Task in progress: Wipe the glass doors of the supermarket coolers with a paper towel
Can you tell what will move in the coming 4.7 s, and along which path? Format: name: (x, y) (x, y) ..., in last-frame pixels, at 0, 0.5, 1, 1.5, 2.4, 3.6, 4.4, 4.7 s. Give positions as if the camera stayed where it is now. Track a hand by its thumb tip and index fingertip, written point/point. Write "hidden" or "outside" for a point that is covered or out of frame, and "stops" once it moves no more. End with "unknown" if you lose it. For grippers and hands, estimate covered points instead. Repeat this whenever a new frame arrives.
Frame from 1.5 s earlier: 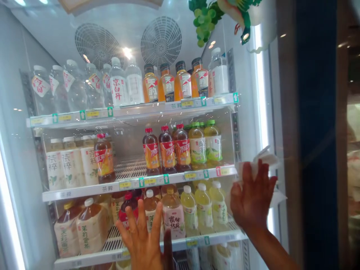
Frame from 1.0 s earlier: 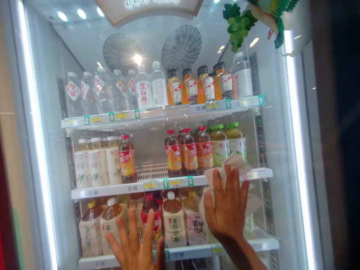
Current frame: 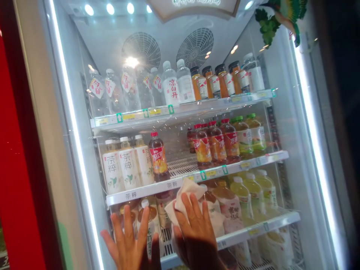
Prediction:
white paper towel: (192, 205) (258, 162) (329, 135) (310, 170) (201, 200) (288, 157) (293, 94) (250, 116)
left hand: (146, 226)/(146, 209) (195, 209)/(203, 190) (241, 199)/(258, 177) (230, 205)/(244, 182) (161, 225)/(153, 204) (253, 195)/(264, 171) (263, 140)/(273, 112) (226, 142)/(231, 113)
right hand: (178, 211)/(173, 192) (237, 180)/(243, 160) (293, 155)/(313, 133) (282, 181)/(296, 161) (183, 208)/(181, 186) (266, 177)/(273, 156) (270, 119)/(275, 94) (232, 132)/(226, 112)

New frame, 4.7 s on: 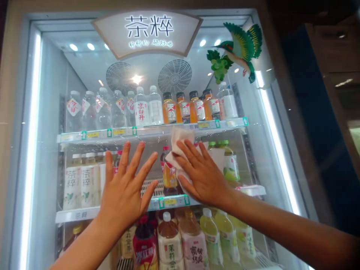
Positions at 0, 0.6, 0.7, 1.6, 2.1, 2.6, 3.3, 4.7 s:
white paper towel: (190, 152) (115, 115) (96, 145) (219, 106) (256, 161) (200, 226) outside (252, 235)
left hand: (157, 178)/(159, 151) (72, 161)/(71, 138) (63, 168)/(64, 144) (190, 172)/(192, 146) (224, 216)/(223, 189) outside/(166, 269) outside outside/(214, 263)
right hand: (175, 166)/(168, 146) (101, 141)/(98, 119) (87, 158)/(79, 138) (201, 129)/(202, 107) (233, 175)/(236, 151) (188, 256)/(184, 235) outside/(89, 265) (238, 262)/(232, 234)

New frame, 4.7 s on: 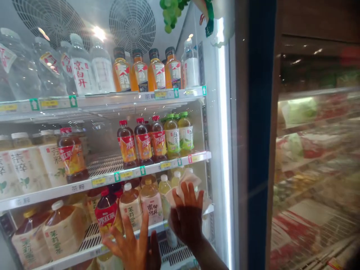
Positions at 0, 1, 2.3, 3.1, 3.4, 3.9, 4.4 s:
white paper towel: (188, 191) (158, 195) (81, 195) (221, 152) (212, 144) (95, 146) (25, 190)
left hand: (148, 230)/(147, 219) (104, 234)/(93, 221) unknown
right hand: (176, 211)/(172, 194) (145, 208)/(143, 194) (60, 222)/(58, 204) (199, 173)/(203, 155) (192, 164)/(193, 146) (82, 183)/(64, 159) (6, 207)/(5, 183)

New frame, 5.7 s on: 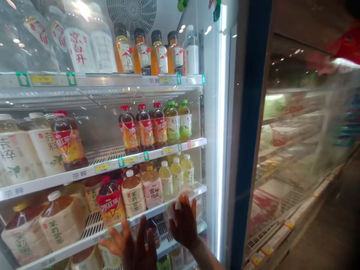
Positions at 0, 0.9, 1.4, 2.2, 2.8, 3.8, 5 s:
white paper towel: (183, 204) (195, 192) (115, 188) (55, 208) (166, 186) (173, 141) (40, 221)
left hand: (144, 225)/(142, 218) (136, 219)/(133, 208) (59, 245)/(38, 234) (5, 257)/outside (140, 200)/(137, 183) (113, 199)/(108, 178) outside
right hand: (173, 209)/(172, 192) (178, 207)/(183, 193) (96, 228)/(94, 213) (25, 250)/(26, 232) (154, 195)/(150, 181) (156, 169)/(156, 151) (12, 256)/(18, 237)

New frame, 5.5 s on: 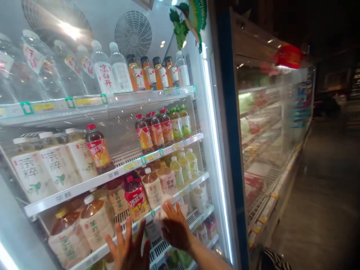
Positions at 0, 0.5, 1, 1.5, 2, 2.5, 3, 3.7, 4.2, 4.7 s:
white paper towel: (172, 212) (210, 184) (215, 164) (195, 199) (191, 246) outside outside outside (199, 219) (224, 211)
left hand: (140, 230)/(142, 216) (188, 210)/(196, 193) (177, 212)/(178, 196) (162, 255)/(162, 241) outside outside outside outside (191, 265)/(198, 256) (200, 264)/(209, 253)
right hand: (160, 215)/(156, 206) (208, 187)/(203, 177) (207, 177)/(209, 164) (189, 212)/(184, 203) (185, 253)/(176, 241) outside outside outside (193, 234)/(191, 223) (212, 218)/(218, 206)

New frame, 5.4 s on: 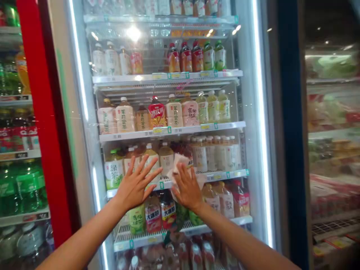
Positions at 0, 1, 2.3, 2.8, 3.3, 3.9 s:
white paper towel: (184, 170) (132, 159) (153, 163) (138, 188) (162, 195) (211, 199)

